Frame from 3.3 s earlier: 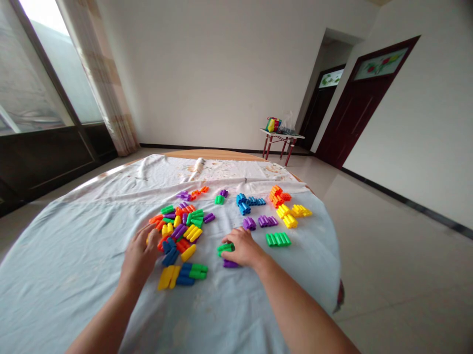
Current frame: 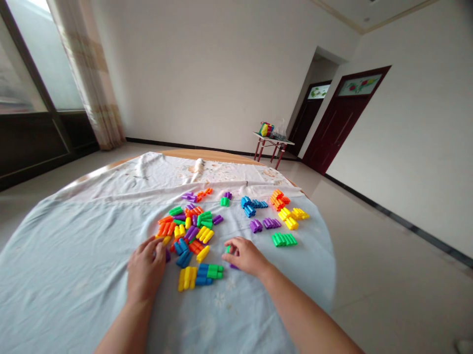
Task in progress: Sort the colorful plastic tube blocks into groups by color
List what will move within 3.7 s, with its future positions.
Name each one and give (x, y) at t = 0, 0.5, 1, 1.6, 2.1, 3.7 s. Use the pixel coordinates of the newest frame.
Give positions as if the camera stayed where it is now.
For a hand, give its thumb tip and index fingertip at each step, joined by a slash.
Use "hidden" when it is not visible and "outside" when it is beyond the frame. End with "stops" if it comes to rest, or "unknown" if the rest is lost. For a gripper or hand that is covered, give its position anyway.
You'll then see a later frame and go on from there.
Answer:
yellow three-tube block: (205, 235) (205, 235) (232, 258) (235, 264) stops
green flat tube block: (205, 219) (201, 219) (221, 239) (238, 246) stops
left hand: (161, 243)/(164, 241) (162, 247)/(166, 243) (164, 245)/(167, 243) (165, 245)/(166, 243) (166, 244)/(166, 243) (160, 233)/(164, 230)
right hand: (223, 259)/(223, 248) (194, 225)/(195, 216) (216, 248)/(206, 244) (232, 240)/(219, 238) (213, 236)/(206, 234) (232, 225)/(226, 223)

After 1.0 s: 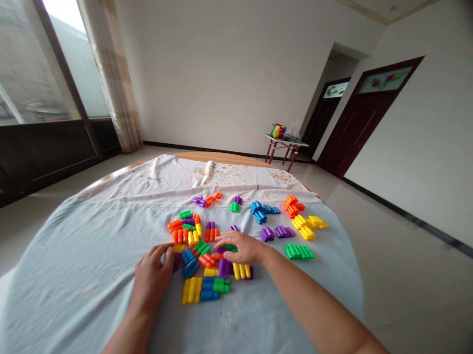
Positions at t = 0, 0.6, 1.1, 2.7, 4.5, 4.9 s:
green stacked tube block: (234, 207) (234, 207) (234, 207) (234, 207) (244, 244) (269, 260)
green flat tube block: (230, 248) (248, 258) stops
left hand: (172, 249)/(175, 246) (173, 249)/(175, 246) (174, 248)/(175, 246) (168, 236)/(173, 233) (163, 239)/(169, 242) (163, 240)/(169, 242)
right hand: (225, 256)/(215, 252) (242, 248)/(228, 245) (222, 242)/(215, 240) (242, 232)/(236, 229) (247, 255)/(240, 241) (272, 269)/(267, 255)

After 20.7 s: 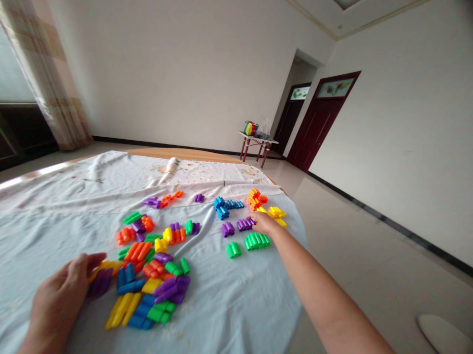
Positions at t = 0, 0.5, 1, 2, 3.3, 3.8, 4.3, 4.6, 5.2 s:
orange tube block: (167, 200) (167, 200) (167, 200) (167, 200) (167, 200) (167, 200) (175, 195) (171, 202) (156, 222)
purple tube block: (152, 203) (152, 203) (152, 203) (152, 203) (152, 203) (152, 203) (152, 203) (141, 201) hidden
green two-tube block: (132, 218) (132, 218) (132, 218) (132, 218) hidden (151, 234) hidden hidden hidden
orange stacked tube block: (126, 236) (126, 236) (126, 236) (126, 236) (123, 238) (132, 259) hidden hidden hidden
right hand: (257, 227)/(246, 220) (229, 246)/(221, 239) (228, 253)/(221, 249) (182, 275)/(172, 270) (185, 259)/(179, 252) stops

